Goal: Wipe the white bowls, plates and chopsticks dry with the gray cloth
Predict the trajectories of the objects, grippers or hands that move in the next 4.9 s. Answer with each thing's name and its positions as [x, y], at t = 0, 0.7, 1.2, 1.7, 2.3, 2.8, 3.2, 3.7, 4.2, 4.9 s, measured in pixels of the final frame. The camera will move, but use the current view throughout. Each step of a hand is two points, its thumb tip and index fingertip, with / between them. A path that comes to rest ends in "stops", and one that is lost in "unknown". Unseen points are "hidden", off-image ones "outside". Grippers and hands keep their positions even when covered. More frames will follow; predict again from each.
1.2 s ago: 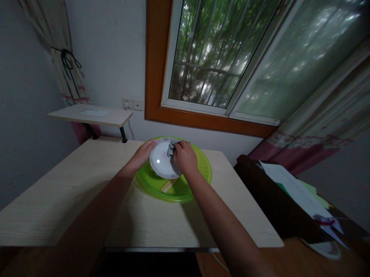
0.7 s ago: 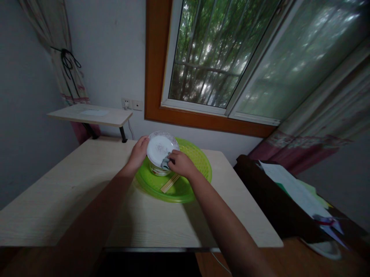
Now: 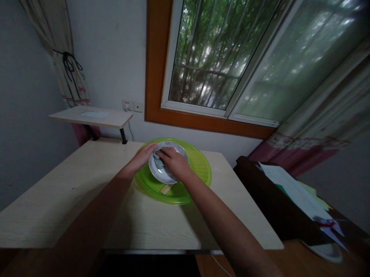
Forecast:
white patterned plate: [168, 162] [163, 152] [166, 153] [165, 159] [160, 153] [168, 154] [170, 155] [183, 148] [173, 147] [168, 152]
gray cloth: [158, 159] [170, 160] [162, 168] [155, 152] [178, 167] [184, 160] [190, 154] [202, 150] [182, 148] [172, 147]
left hand: [158, 145]/[161, 145] [149, 140]/[152, 140] [152, 140]/[155, 141] [153, 142]/[158, 144] [145, 141]/[148, 142] [152, 144]/[155, 143] [155, 145]/[158, 145] [161, 151]/[165, 150] [169, 139]/[172, 139] [160, 149]/[161, 142]
right hand: [163, 160]/[155, 153] [176, 158]/[175, 157] [164, 165]/[163, 165] [159, 147]/[156, 145] [182, 165]/[180, 164] [183, 154]/[184, 153] [183, 155]/[183, 155] [200, 148]/[196, 148] [184, 158]/[179, 142] [172, 165]/[165, 154]

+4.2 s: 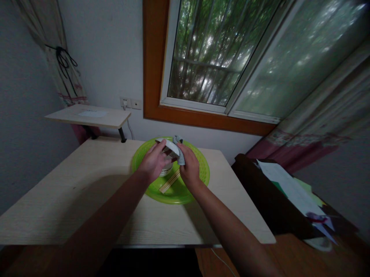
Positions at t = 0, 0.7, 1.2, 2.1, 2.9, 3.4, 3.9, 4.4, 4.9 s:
white patterned plate: [171, 148] [166, 154] [164, 156] [164, 158] [162, 162] [164, 161] [160, 165] stops
gray cloth: [180, 150] [170, 148] [177, 144] [182, 146] [171, 149] [182, 152] [166, 153] [179, 156] [174, 156]
left hand: [166, 141]/[169, 141] [158, 151]/[159, 143] [153, 157]/[156, 147] [155, 160]/[156, 152] [156, 163]/[159, 156] [157, 162]/[160, 155] [160, 165]/[161, 158] [161, 165]/[163, 161] [158, 168]/[156, 167]
right hand: [181, 160]/[176, 144] [169, 167]/[162, 156] [181, 144]/[180, 136] [183, 146]/[181, 151] [176, 153]/[171, 146] [185, 153]/[184, 157] [170, 154]/[165, 151] [184, 158]/[181, 159] [176, 160]/[172, 155]

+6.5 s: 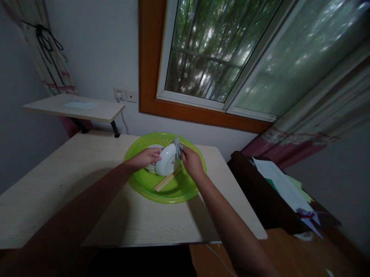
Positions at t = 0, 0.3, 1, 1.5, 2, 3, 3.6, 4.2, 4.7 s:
gray cloth: [177, 147] [166, 149] [168, 148] [169, 149] [172, 147] [170, 147] [177, 147] [185, 150] [182, 152]
left hand: [164, 162]/[163, 158] [164, 162]/[163, 158] [164, 162]/[163, 159] [164, 162]/[163, 158] [164, 162]/[164, 158] [165, 162]/[164, 159] [164, 163]/[163, 159] [164, 163]/[164, 160] [174, 164]/[175, 152]
right hand: [182, 153]/[177, 147] [175, 156]/[169, 148] [175, 154]/[170, 145] [170, 159]/[167, 153] [176, 154]/[172, 149] [177, 153]/[173, 147] [182, 151]/[178, 147] [187, 150]/[184, 154] [183, 152]/[182, 154]

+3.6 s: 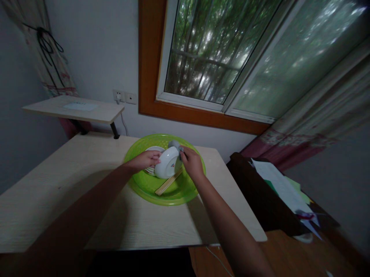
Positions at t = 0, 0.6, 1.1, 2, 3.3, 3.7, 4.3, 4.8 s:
white patterned plate: [168, 162] [170, 162] [167, 164] [167, 154] [165, 152] [167, 157] stops
gray cloth: [176, 148] [184, 151] [181, 153] [186, 145] stops
left hand: [164, 164]/[162, 161] [163, 165]/[163, 162] [174, 166]/[175, 153] [165, 154]/[161, 146] [160, 154]/[155, 138] [161, 164]/[161, 141] [161, 164]/[159, 142] [161, 164]/[157, 143]
right hand: [181, 152]/[178, 149] [186, 151]/[184, 155] [183, 153]/[181, 156] [188, 148]/[184, 146] [187, 141]/[181, 145] [187, 142]/[185, 149] stops

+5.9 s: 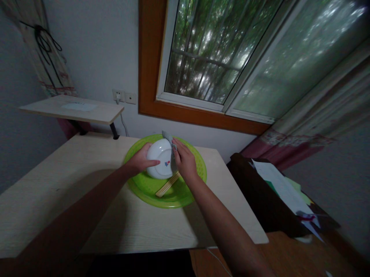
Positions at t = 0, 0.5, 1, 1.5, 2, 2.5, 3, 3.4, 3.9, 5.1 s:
white patterned plate: [162, 158] [161, 160] [159, 150] [162, 153] [165, 158] [162, 157] [160, 156] [159, 151] [160, 160] [156, 153]
gray cloth: [171, 143] [164, 145] [180, 145] [185, 146] [183, 145] [177, 144] [170, 145] [177, 150] [167, 146] [167, 144]
left hand: [159, 163]/[156, 149] [160, 163]/[157, 150] [154, 152]/[148, 142] [157, 155]/[152, 144] [160, 162]/[157, 149] [158, 160]/[155, 148] [158, 160]/[154, 147] [154, 153]/[147, 143] [158, 159]/[155, 149] [153, 151]/[148, 142]
right hand: [175, 150]/[170, 140] [169, 154]/[164, 143] [181, 146]/[178, 141] [181, 146]/[181, 141] [182, 147]/[180, 142] [182, 149]/[176, 139] [171, 153]/[168, 140] [180, 147]/[176, 142] [168, 156]/[165, 141] [167, 158]/[162, 147]

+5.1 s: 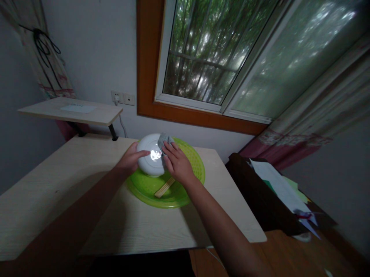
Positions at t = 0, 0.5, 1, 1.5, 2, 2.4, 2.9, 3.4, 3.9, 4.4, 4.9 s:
white patterned plate: [154, 154] [152, 152] [156, 153] [155, 151] [155, 153] [155, 151] [154, 151] [155, 151] [153, 150] [158, 157] [151, 147]
gray cloth: [165, 145] [168, 146] [159, 151] [156, 152] [168, 155] [156, 152] [168, 153] [157, 151] [166, 154] [157, 161] [164, 159]
left hand: [151, 152]/[147, 143] [149, 149]/[145, 143] [148, 147]/[148, 143] [144, 145]/[143, 144] [145, 146]/[145, 144] [144, 145]/[144, 143] [143, 145]/[144, 143] [144, 145]/[143, 143] [142, 144]/[142, 143] [149, 149]/[150, 144] [139, 143]/[137, 143]
right hand: [166, 159]/[161, 148] [166, 157]/[163, 148] [159, 163]/[156, 150] [160, 167]/[154, 160] [167, 156]/[164, 147] [159, 168]/[152, 160] [170, 155]/[166, 147] [160, 168]/[154, 160] [169, 157]/[164, 150] [157, 167]/[152, 154] [169, 154]/[171, 144]

